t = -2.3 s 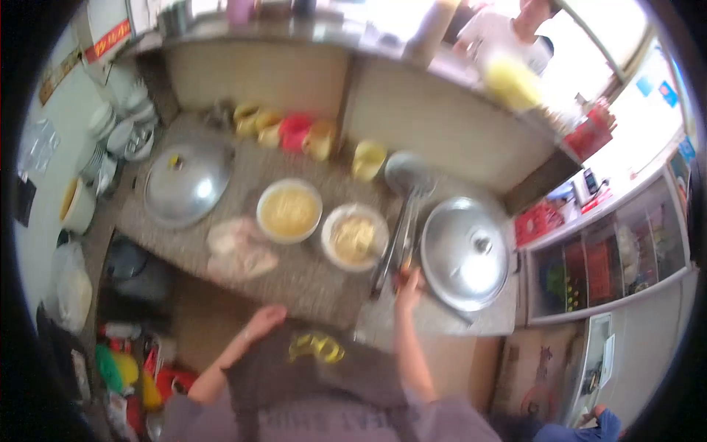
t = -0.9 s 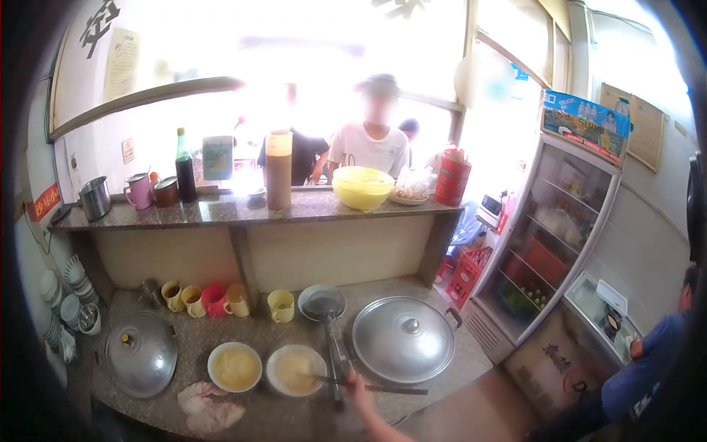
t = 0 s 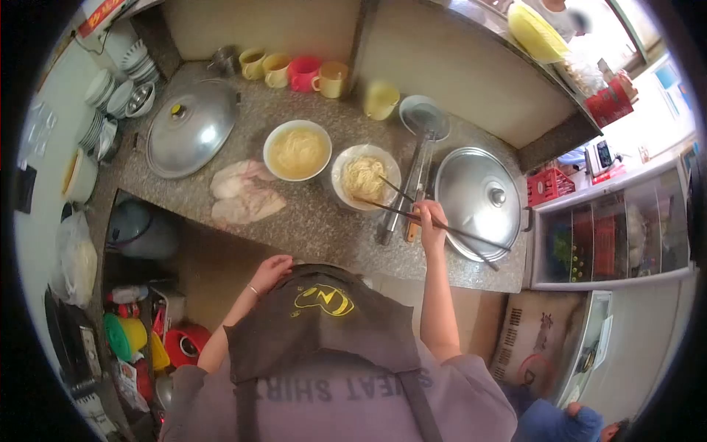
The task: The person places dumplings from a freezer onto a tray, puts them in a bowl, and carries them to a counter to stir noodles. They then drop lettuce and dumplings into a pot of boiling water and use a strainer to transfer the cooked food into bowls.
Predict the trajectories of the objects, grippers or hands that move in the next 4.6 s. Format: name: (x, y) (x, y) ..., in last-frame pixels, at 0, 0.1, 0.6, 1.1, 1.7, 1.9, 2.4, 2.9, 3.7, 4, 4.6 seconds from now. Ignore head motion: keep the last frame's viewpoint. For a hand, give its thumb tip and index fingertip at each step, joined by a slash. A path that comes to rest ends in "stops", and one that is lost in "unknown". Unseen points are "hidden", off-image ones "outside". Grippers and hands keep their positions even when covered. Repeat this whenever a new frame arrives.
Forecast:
long dark chopsticks: (436, 224) (431, 228) (414, 216) (441, 207) (409, 220) (420, 210) (447, 227) (437, 266) (447, 229) stops
yellow plastic basket of dumplings: (539, 30) (539, 30) (539, 30) (539, 30) (539, 30) (539, 30) (539, 30) (539, 30) (542, 28) (594, 43) (571, 302)
portion of noodles in sauce: (363, 178) (363, 177) (363, 176) (359, 177) (363, 176) (363, 173) (361, 170) (384, 179) stops
left hand: (289, 261)/(292, 259) (287, 263)/(290, 262) (281, 262)/(284, 260) (282, 259)/(285, 257) (274, 253)/(277, 253) (275, 251)/(278, 251) (282, 250)/(285, 250) (329, 265)/(330, 267) (338, 254)/(342, 253) (390, 224)/(389, 221) (565, 304)/(559, 297)
right hand: (426, 206)/(418, 208) (423, 210)/(415, 211) (431, 215)/(418, 212) (426, 189)/(420, 190) (427, 222)/(416, 218) (442, 215)/(429, 212) (447, 207)/(433, 210) (445, 253)/(431, 244) (562, 42)/(562, 36) (609, 79)/(610, 73) (569, 331)/(573, 326)

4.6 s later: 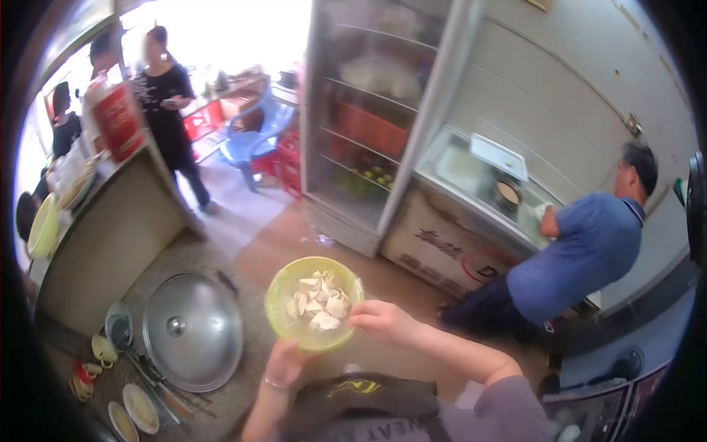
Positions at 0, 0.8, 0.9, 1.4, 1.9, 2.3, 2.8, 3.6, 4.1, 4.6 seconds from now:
yellow plastic basket of dumplings: (315, 303) (412, 224) (419, 216) (426, 194) (422, 201) (437, 207) (430, 233) stops
sliding glass freezer lid: (470, 171) (470, 171) (470, 171) hidden hidden hidden (477, 220) (471, 230) stops
left hand: (286, 339)/(297, 319) (401, 237)/(398, 228) (410, 227)/(408, 220) (432, 213)/(433, 211) (432, 226)/(427, 217) (440, 228)/(436, 213) (428, 237)/(427, 237) (426, 238)/(423, 237) (427, 232)/(424, 229) (426, 236)/(423, 235)
right hand: (355, 328)/(345, 325) (448, 203)/(449, 201) (439, 196)/(440, 192) (427, 186)/(423, 181) (437, 190)/(437, 190) (440, 202)/(444, 204) (447, 198)/(447, 195) (444, 215)/(441, 212) (452, 193)/(450, 191) (444, 206)/(442, 206)

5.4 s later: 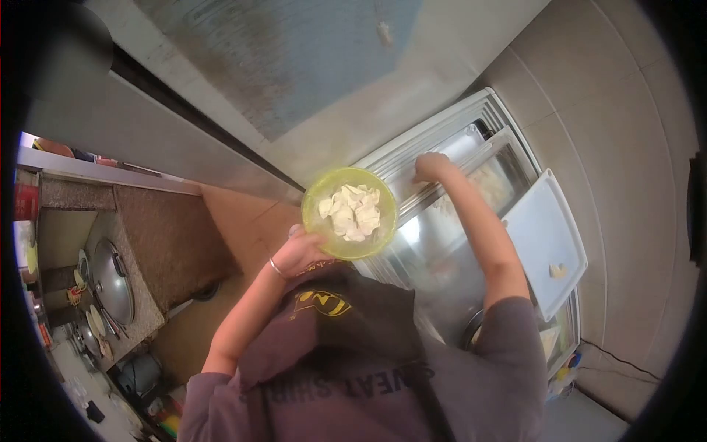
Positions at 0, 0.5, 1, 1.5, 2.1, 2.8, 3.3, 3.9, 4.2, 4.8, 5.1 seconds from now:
yellow plastic basket of dumplings: (350, 213) (348, 219) (347, 219) (346, 216) (344, 224) (316, 260) (312, 276) (305, 290) (278, 299) stops
sliding glass freezer lid: (458, 221) (458, 221) (458, 221) (458, 221) (458, 221) (458, 221) (458, 221) (458, 221) (397, 314) (409, 283) (407, 269)
left hand: (325, 238)/(334, 225) (325, 245)/(333, 225) (321, 247)/(327, 224) (317, 245)/(328, 228) (316, 256)/(324, 237) (297, 301)/(303, 278) (291, 316)/(301, 292) (266, 320)/(282, 303) (245, 324)/(262, 305) (244, 310)/(257, 299) (248, 318)/(259, 306)
right hand: (412, 185)/(414, 176) (424, 183)/(427, 178) (414, 185)/(419, 180) (398, 176)/(402, 173) (416, 143)/(419, 139) (411, 192)/(411, 194) (406, 218)/(408, 217) (340, 295)/(340, 282) (367, 277)/(367, 291) (354, 244)/(355, 253) (348, 234)/(350, 233)

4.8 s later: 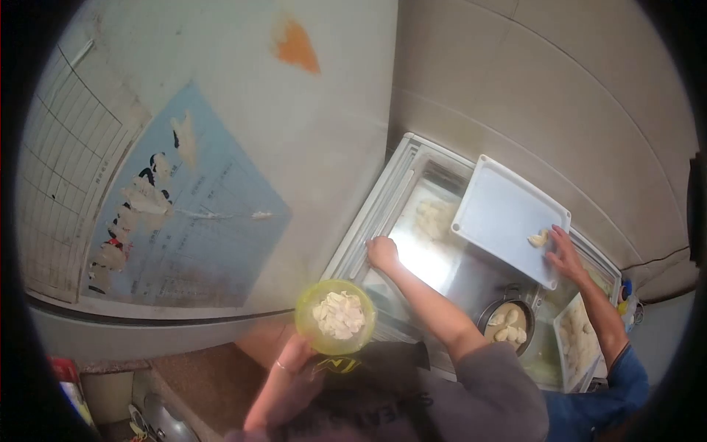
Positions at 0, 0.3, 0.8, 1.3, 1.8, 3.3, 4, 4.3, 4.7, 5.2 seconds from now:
long dark chopsticks: hidden hidden outside outside hidden (177, 434) (170, 439) (149, 432) stops
yellow plastic basket of dumplings: (336, 316) (338, 315) (323, 316) (292, 351) (149, 415) (56, 340) stops
wire strainer with wooden handle: hidden hidden (163, 408) (163, 408) (163, 408) (163, 408) (163, 408) (157, 401) (143, 377) (146, 391)
sliding glass freezer lid: (425, 243) (416, 235) (435, 181) hidden hidden hidden hidden hidden hidden hidden
left hand: (313, 335)/(320, 326) (319, 341)/(324, 329) (323, 347)/(322, 334) (321, 376)/(309, 369) outside outside outside outside (162, 412)/(163, 409) (212, 430)/(216, 430)
right hand: (369, 240)/(374, 249) (361, 238)/(362, 239) (384, 207)/(387, 212) (322, 321)/(304, 325) (154, 394)/(146, 393) (216, 428)/(203, 417) (209, 426)/(207, 420) (190, 422)/(176, 410) (197, 419)/(191, 407) (187, 422)/(181, 409)

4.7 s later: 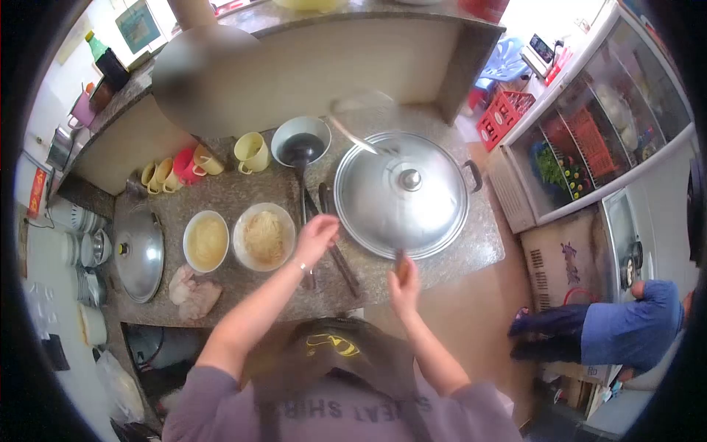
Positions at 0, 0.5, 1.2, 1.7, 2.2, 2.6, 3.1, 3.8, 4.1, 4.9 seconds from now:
wire strainer with wooden handle: (381, 177) (364, 190) (295, 224) hidden hidden hidden hidden hidden hidden (314, 197)
bunch of lettuce leaves: hidden hidden hidden hidden hidden hidden (254, 307) (257, 291) (268, 288) (234, 378)
left hand: (336, 226)/(337, 223) (362, 292)/(361, 294) (335, 398)/(327, 396) (347, 394)/(330, 398) (344, 389)/(328, 394) (345, 388)/(329, 393) (344, 387)/(327, 392) (340, 386)/(325, 391) (340, 386)/(325, 391) (320, 409)/(319, 412)
right hand: (390, 274)/(404, 259) (371, 267)/(383, 248) (312, 293)/(310, 279) (285, 292)/(285, 275) (312, 256)/(307, 247) (309, 268)/(298, 254) (292, 271)/(296, 259) (290, 264)/(288, 253) (304, 255)/(299, 246) (275, 368)/(278, 360)

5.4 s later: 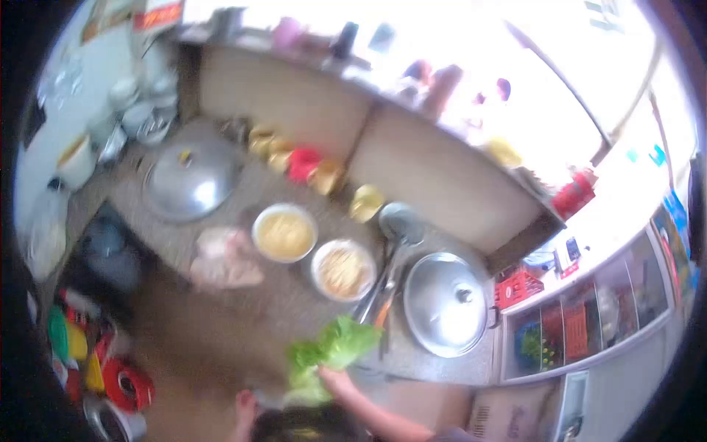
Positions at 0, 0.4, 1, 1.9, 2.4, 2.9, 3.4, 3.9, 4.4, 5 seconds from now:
wire strainer with wooden handle: (395, 271) (395, 271) (395, 271) (395, 271) (395, 271) (395, 271) (395, 271) (405, 278) (440, 331) (487, 345)
large steel pot lid with steel knob: (445, 304) (445, 304) (447, 305) (392, 250) (309, 251) (276, 265) (260, 262) (217, 235) (239, 226) (282, 247)
bunch of lettuce leaves: (329, 356) (483, 337) (503, 344) (431, 300) stops
small lettuce piece: hidden hidden (450, 368) (450, 368) (446, 372) (484, 322) (484, 322) hidden hidden hidden
left hand: (256, 398)/(249, 392) (436, 314)/(430, 301) (463, 303)/(466, 293) (409, 234)/(409, 218) (316, 235)/(311, 218) (272, 248)/(269, 228) (255, 242)/(249, 221) (204, 209)/(205, 193) (229, 201)/(232, 185) (278, 224)/(281, 205)
right hand: (314, 370)/(315, 363) (473, 342)/(475, 336) (492, 343)/(492, 341) (487, 324)/(490, 321) (446, 374)/(446, 371) (484, 329)/(487, 324) (398, 344)/(405, 330) (394, 312)/(413, 298) (433, 368)/(440, 358) (502, 372)/(498, 364)

